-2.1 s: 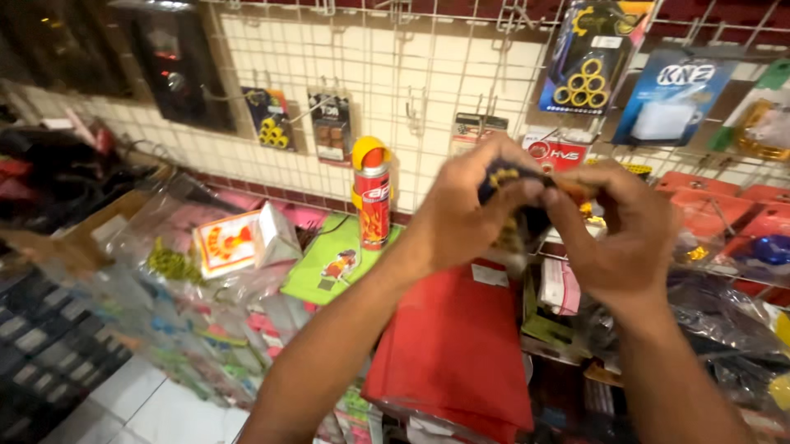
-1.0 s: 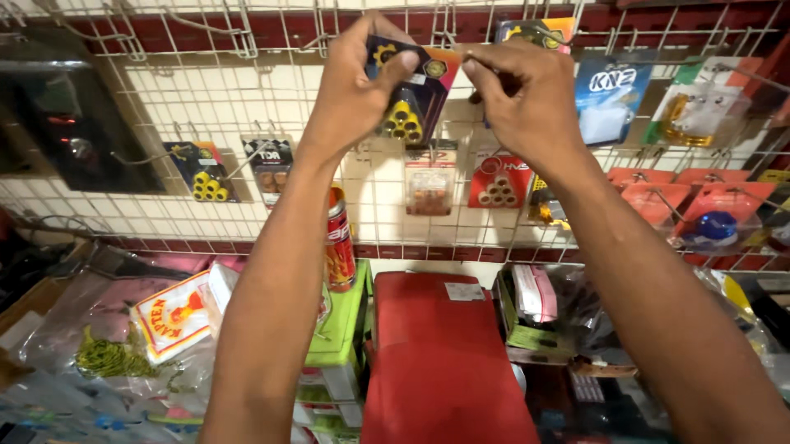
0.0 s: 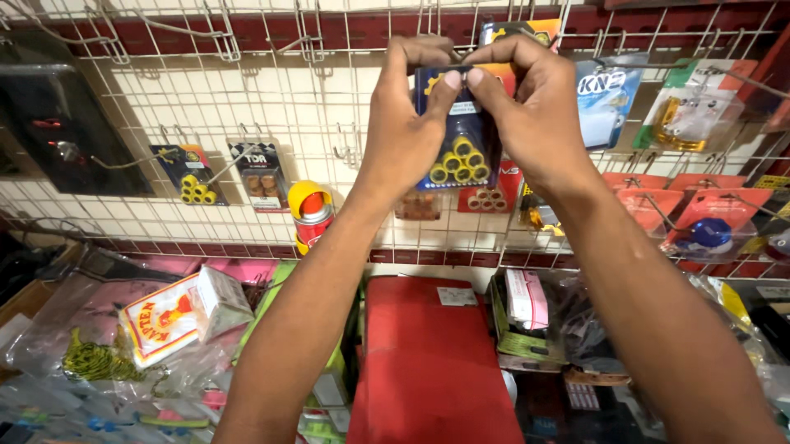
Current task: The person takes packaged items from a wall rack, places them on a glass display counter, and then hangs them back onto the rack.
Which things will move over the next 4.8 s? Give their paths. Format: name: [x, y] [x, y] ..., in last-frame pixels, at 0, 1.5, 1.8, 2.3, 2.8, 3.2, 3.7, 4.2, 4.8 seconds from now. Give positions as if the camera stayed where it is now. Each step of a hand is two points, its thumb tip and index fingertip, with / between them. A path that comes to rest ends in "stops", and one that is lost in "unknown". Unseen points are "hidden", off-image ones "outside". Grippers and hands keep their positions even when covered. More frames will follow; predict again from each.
dark blue blister pack of yellow rollers: [459, 128] [450, 97] [436, 83] [431, 70] [432, 76] [436, 77] [438, 70] [433, 76] [429, 94]
left hand: [455, 75]/[439, 58] [441, 52]/[442, 36] [428, 34]/[428, 17] [418, 20]/[414, 7] [426, 48]/[428, 28] [431, 47]/[431, 29] [426, 63]/[430, 23] [411, 93]/[409, 45] [395, 230]/[381, 178]
right hand: [470, 73]/[467, 66] [465, 43]/[459, 33] [462, 40]/[450, 23] [444, 61]/[440, 24] [432, 46]/[430, 27] [445, 76]/[437, 31] [447, 101]/[439, 56] [443, 129]/[435, 84] [414, 234]/[412, 194]

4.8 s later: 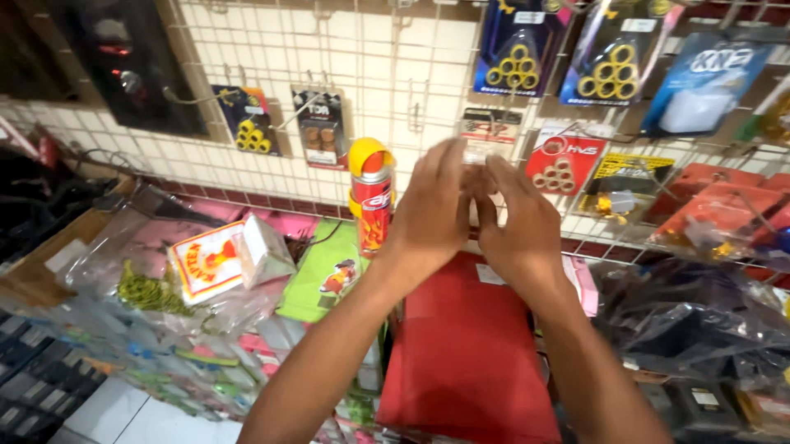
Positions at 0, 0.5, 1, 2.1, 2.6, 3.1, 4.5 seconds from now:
left hand: [466, 193]/[462, 135] [416, 292]/[404, 245] [433, 376]/[408, 336] outside unknown
right hand: [485, 199]/[491, 155] [441, 304]/[430, 260] [457, 377]/[437, 338] outside unknown

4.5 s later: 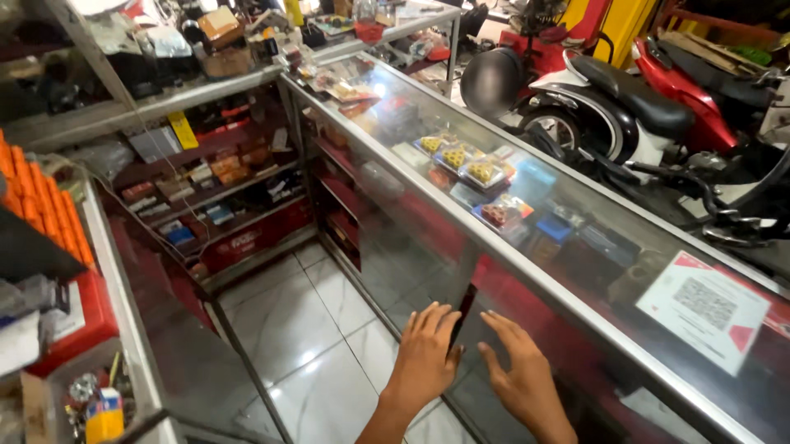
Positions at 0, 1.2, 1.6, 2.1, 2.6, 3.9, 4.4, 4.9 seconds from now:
dark blue blister pack of yellow rollers: [433, 143] [433, 143] [433, 143] [433, 143] [433, 143] [422, 86] [414, 94] [393, 114]
left hand: [460, 349]/[456, 313] [410, 234]/[406, 208] [411, 174]/[411, 153] [409, 133]/[413, 119] [421, 133]/[430, 138] [453, 149]/[448, 121] [430, 136]/[433, 121] [411, 129]/[411, 137]
right hand: [483, 349]/[487, 317] [432, 221]/[436, 201] [426, 179]/[431, 161] [414, 145]/[423, 133] [413, 148]/[426, 134] [422, 146]/[423, 136] [419, 152]/[440, 130] [395, 157]/[418, 139]

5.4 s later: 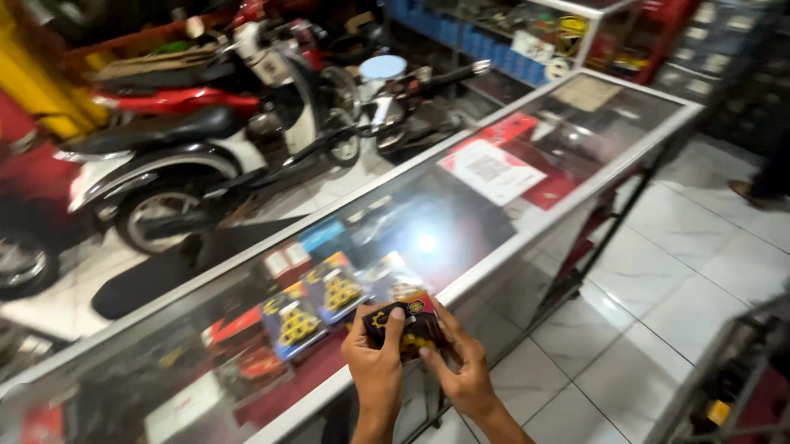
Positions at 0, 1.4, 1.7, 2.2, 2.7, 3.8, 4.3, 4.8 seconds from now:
dark blue blister pack of yellow rollers: [405, 327] outside outside outside outside outside outside outside
left hand: [398, 309]/[398, 311] outside outside outside outside outside outside outside
right hand: [423, 351]/[433, 300] outside outside outside outside outside outside outside

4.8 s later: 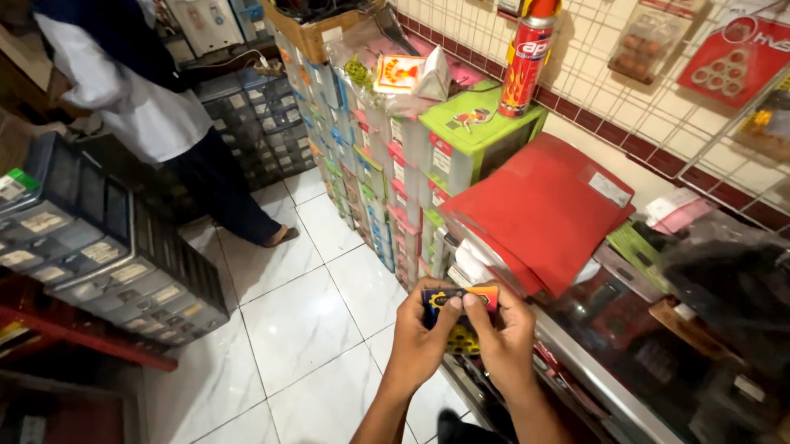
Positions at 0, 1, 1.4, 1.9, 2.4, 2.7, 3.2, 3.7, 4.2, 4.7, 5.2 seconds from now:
dark blue blister pack of yellow rollers: [460, 317] [541, 98] outside outside outside outside outside outside outside outside outside
left hand: [459, 299]/[456, 299] [546, 98]/[542, 96] outside outside outside outside outside outside outside outside outside
right hand: [469, 297]/[466, 301] [559, 176]/[581, 156] [644, 127]/[657, 114] outside outside outside outside outside outside outside outside

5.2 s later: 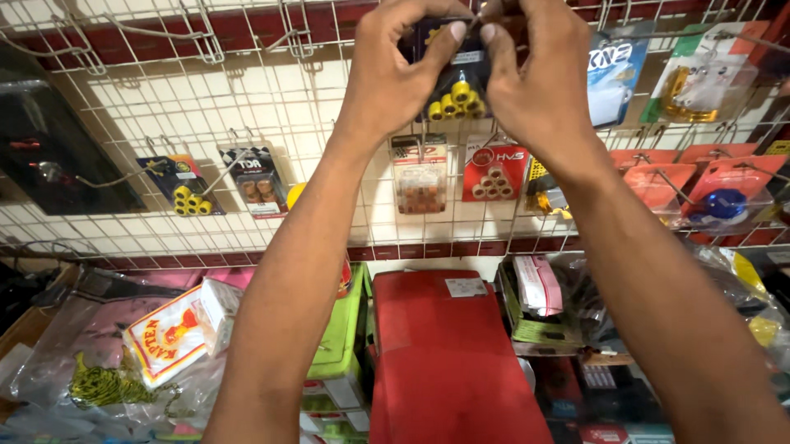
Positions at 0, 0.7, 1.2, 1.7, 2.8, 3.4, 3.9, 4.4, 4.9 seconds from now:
dark blue blister pack of yellow rollers: [454, 68] [436, 71] [430, 68] [430, 66] [436, 61] [438, 91] [438, 91] hidden hidden
left hand: [458, 32]/[460, 17] [432, 25]/[429, 13] [426, 19]/[411, 2] [415, 46]/[396, 31] [408, 68]/[387, 55] [425, 178]/[398, 126] [410, 308]/[402, 260] [353, 420]/[324, 385] outside
right hand: [496, 32]/[495, 18] [462, 26]/[462, 9] [436, 85]/[450, 0] [440, 107]/[439, 50] [448, 125]/[421, 75] [456, 188]/[449, 138] [443, 301]/[429, 257] [384, 419]/[356, 374] outside

